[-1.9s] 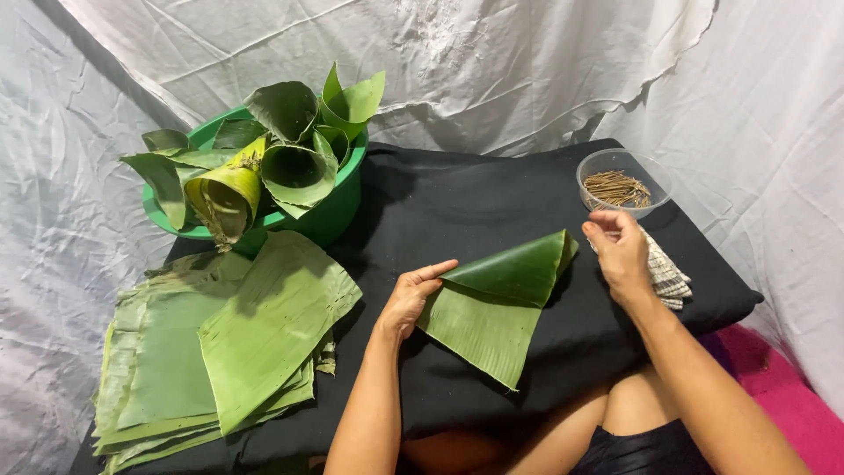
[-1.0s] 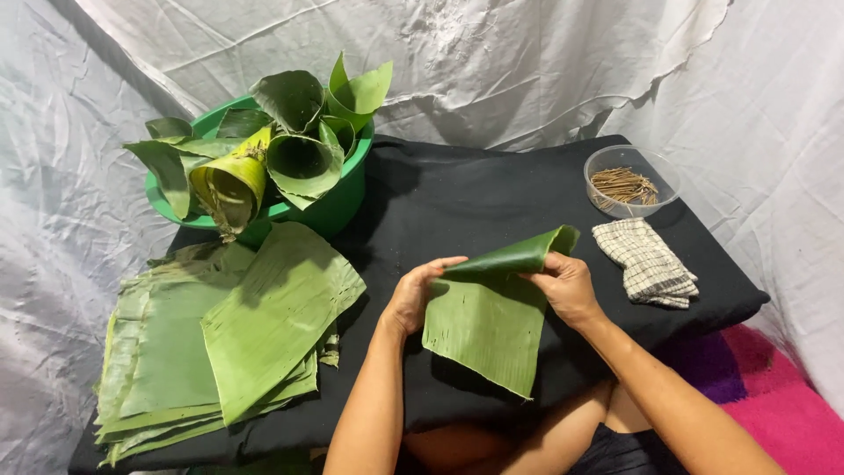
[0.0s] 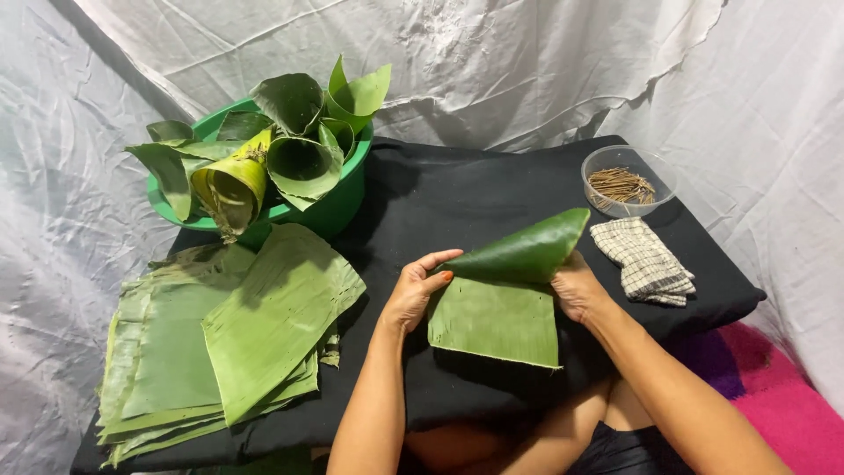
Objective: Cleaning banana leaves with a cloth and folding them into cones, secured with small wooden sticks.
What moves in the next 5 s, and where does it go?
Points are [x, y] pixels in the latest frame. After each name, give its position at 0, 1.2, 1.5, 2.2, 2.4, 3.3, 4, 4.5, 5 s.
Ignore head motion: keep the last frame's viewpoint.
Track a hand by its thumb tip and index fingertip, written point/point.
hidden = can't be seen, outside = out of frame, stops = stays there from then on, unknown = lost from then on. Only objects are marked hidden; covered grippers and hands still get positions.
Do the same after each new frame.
glossy dark green banana leaf: [508, 277] [511, 285] [509, 271] [526, 262] [518, 256] [515, 234] [511, 235] [536, 221] [549, 193]
left hand: [453, 273]/[458, 251] [451, 272]/[461, 267] [453, 273]/[454, 258] [466, 289]/[464, 271] [466, 288]/[461, 269] [503, 273]/[514, 243] [508, 223]/[506, 234] [548, 249]/[541, 169] [555, 202]/[557, 187]
right hand: [532, 262]/[526, 242] [535, 268]/[522, 259] [542, 256]/[546, 199] [533, 249]/[524, 233] [547, 228]/[538, 215] [536, 237]/[535, 229] [522, 286]/[524, 244] [544, 262]/[542, 229] [604, 203]/[603, 186]

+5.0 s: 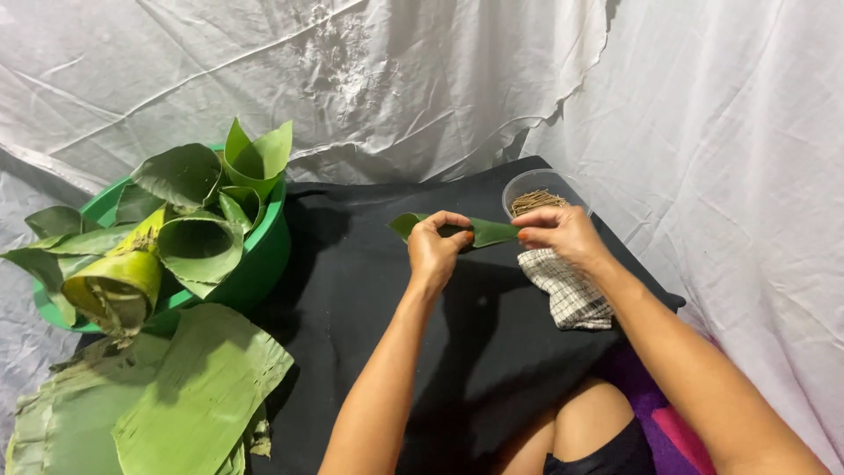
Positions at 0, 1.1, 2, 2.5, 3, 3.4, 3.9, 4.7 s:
glossy dark green banana leaf: [466, 231] [478, 224] [474, 222] [462, 226] [445, 247] [430, 264] [422, 273] [405, 285]
small wooden stick: hidden hidden [515, 220] [482, 230] [463, 251] [448, 266] [441, 277] [425, 288]
left hand: [472, 239]/[472, 224] [483, 231]/[481, 226] [483, 226]/[479, 222] [470, 234]/[463, 231] [443, 247]/[432, 244] [438, 264]/[426, 258] [423, 273]/[410, 265] [409, 286]/[395, 267]
right hand: [519, 235]/[517, 217] [555, 225]/[554, 223] [526, 222]/[515, 218] [495, 236]/[486, 231] [468, 255]/[468, 250] [451, 266]/[452, 263] [442, 274]/[442, 271] [445, 270]/[465, 244]

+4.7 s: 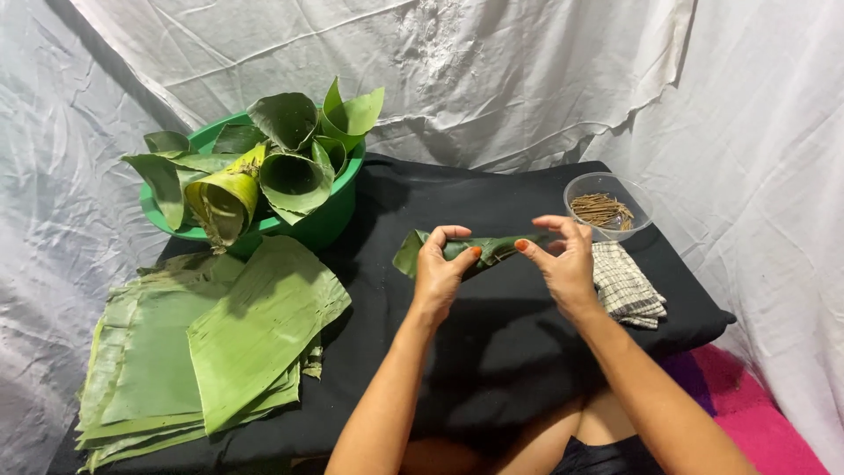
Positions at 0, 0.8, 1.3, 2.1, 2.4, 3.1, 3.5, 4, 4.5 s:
glossy dark green banana leaf: [475, 251] [463, 258] [461, 262] [481, 247] [504, 250] [493, 267] [439, 245] [338, 193] [271, 128]
small wooden stick: [493, 256] hidden hidden hidden hidden [451, 282] [397, 254] hidden hidden
left hand: [481, 251]/[469, 233] [433, 255]/[412, 226] [442, 257]/[441, 245] [473, 256]/[465, 240] [504, 283]/[457, 216] [441, 300]/[436, 266] [356, 262]/[336, 246] [257, 175]/[279, 164] [183, 108]/[221, 129]
right hand: [515, 243]/[537, 223] [524, 282]/[528, 265] [504, 301]/[504, 277] [506, 233]/[497, 218] [518, 239]/[519, 227] [527, 258]/[526, 220] [487, 228]/[482, 209] [410, 168]/[398, 173] [354, 121]/[341, 122]

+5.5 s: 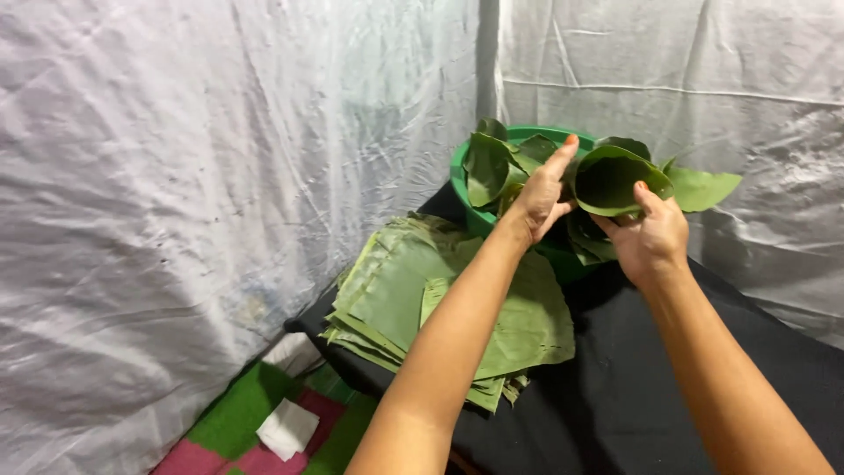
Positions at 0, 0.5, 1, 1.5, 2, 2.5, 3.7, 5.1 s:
glossy dark green banana leaf: [611, 181] [622, 199] [609, 191] stops
light green banana leaf with slits: [508, 314] [508, 314] [508, 314] [502, 324] [507, 324] [613, 380] [774, 473] [759, 457]
white checkered cloth: outside outside outside outside outside outside outside [813, 449]
left hand: [573, 133]/[573, 138] [584, 167]/[580, 167] [535, 211]/[547, 204] [443, 294]/[439, 282] [438, 323]/[436, 299] [511, 344]/[519, 318] [616, 437]/[628, 418] [616, 435]/[631, 412]
right hand: [643, 178]/[649, 161] [641, 205]/[653, 180] [626, 260]/[660, 236] [567, 335]/[582, 306] [564, 342]/[571, 327] [670, 424]/[678, 404] outside outside/[790, 453]

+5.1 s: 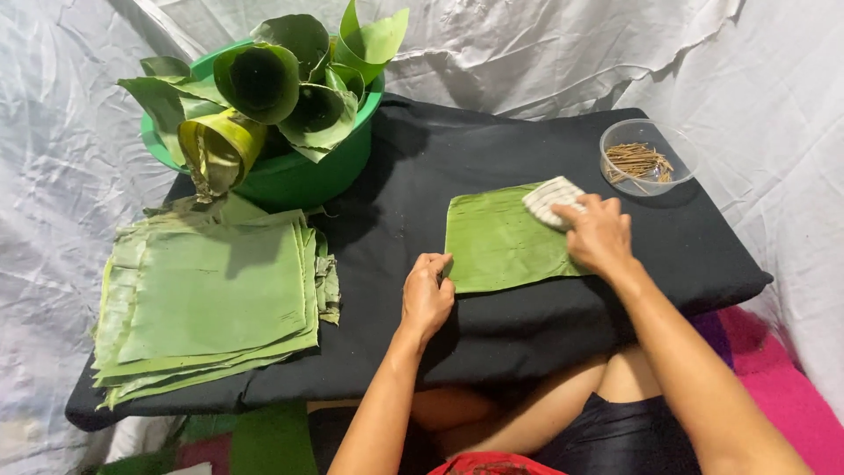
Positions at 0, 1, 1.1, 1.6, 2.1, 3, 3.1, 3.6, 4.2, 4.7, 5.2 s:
light green banana leaf with slits: [517, 237] [523, 231] [524, 228] [528, 232] [529, 211] [518, 255] [513, 254] [521, 252] stops
white checkered cloth: [557, 203] [490, 240] [492, 246] [612, 220] [633, 219] [531, 245] [561, 234] [491, 227] [505, 236] [530, 248] [530, 248]
left hand: [447, 284]/[451, 258] [447, 284]/[452, 258] [448, 284]/[452, 259] [459, 291]/[467, 273] [440, 184]/[447, 181] [441, 253]/[437, 232] [440, 253]/[436, 230] [441, 257]/[438, 228] [440, 255]/[437, 225] stops
right hand: [576, 231]/[556, 213] [512, 260]/[486, 249] [507, 267]/[484, 260] [623, 253]/[599, 232] [627, 253]/[609, 230] [555, 280]/[524, 259] [581, 270]/[556, 248] [513, 253]/[487, 241] [527, 266]/[501, 252] [577, 233]/[569, 223] [600, 256]/[596, 236]

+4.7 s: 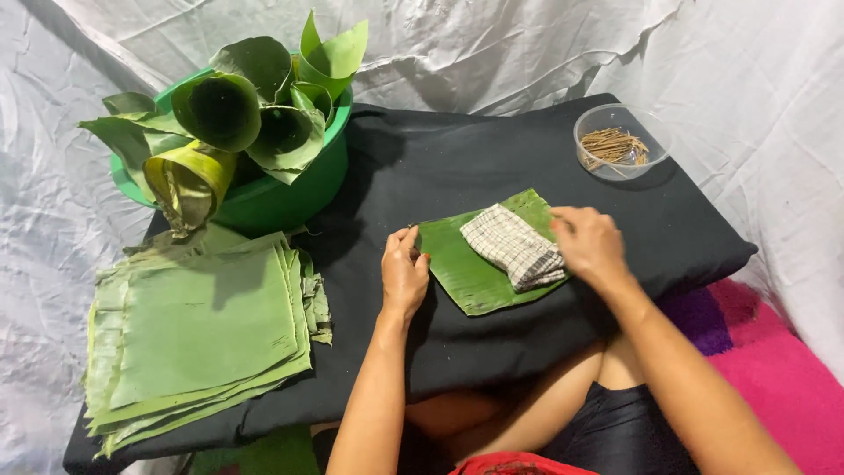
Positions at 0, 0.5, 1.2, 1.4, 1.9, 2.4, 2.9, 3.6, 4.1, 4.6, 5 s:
white checkered cloth: [513, 247] [513, 247] [513, 247] [513, 247] [535, 236] [511, 238] [474, 250] [474, 249] [505, 244] [502, 252] [514, 233]
left hand: [428, 259]/[418, 228] [427, 260]/[420, 228] [429, 258]/[421, 223] [446, 247]/[439, 221] [558, 267]/[555, 236] [508, 256]/[524, 241] [465, 283]/[484, 262] [469, 276]/[488, 255] [508, 266]/[514, 239] [421, 254]/[410, 225] [413, 251]/[418, 245]
right hand: [558, 227]/[550, 217] [583, 247]/[577, 227] [588, 262]/[576, 249] [590, 261]/[576, 242] [593, 257]/[588, 220] [595, 256]/[588, 222] [598, 255]/[588, 225] [596, 256]/[586, 227] [594, 257]/[583, 228] [548, 253]/[551, 238] [532, 268]/[526, 247]

